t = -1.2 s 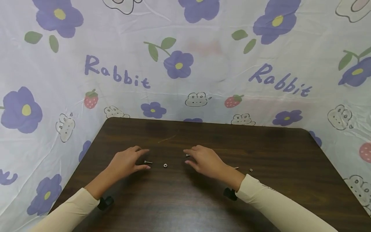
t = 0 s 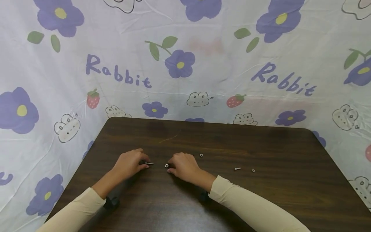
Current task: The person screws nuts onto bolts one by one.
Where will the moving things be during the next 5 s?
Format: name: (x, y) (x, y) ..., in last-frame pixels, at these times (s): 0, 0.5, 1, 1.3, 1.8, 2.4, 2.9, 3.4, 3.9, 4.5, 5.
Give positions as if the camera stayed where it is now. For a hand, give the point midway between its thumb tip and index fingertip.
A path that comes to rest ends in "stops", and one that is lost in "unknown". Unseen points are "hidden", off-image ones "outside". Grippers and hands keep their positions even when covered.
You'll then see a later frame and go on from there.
silver metal bolt: (150, 164) (150, 166) (149, 167) (149, 166) (150, 168) (161, 165) (171, 163) (182, 163) (196, 162) (206, 161) (207, 160)
silver hex nut: (166, 166) (166, 166) (166, 167) (167, 166) (172, 161) (188, 157) (200, 157) (208, 157) (211, 157) stops
left hand: (156, 161) (155, 162) (153, 163) (153, 161) (156, 162) (165, 160) (174, 158) (183, 158) (196, 156) (204, 156) (206, 156)
right hand: (172, 162) (170, 162) (170, 162) (170, 162) (176, 158) (190, 155) (201, 154) (209, 155) (211, 155) stops

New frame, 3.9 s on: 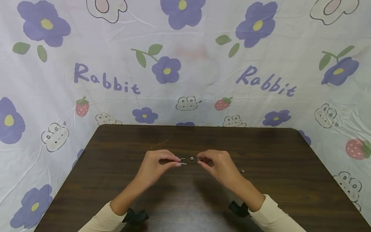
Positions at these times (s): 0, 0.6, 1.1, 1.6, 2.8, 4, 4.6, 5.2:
silver metal bolt: (183, 164) (192, 162) (193, 161) (194, 160) (192, 161) (196, 162) stops
left hand: (184, 159) (192, 157) (193, 157) (193, 155) (192, 156) (195, 157) stops

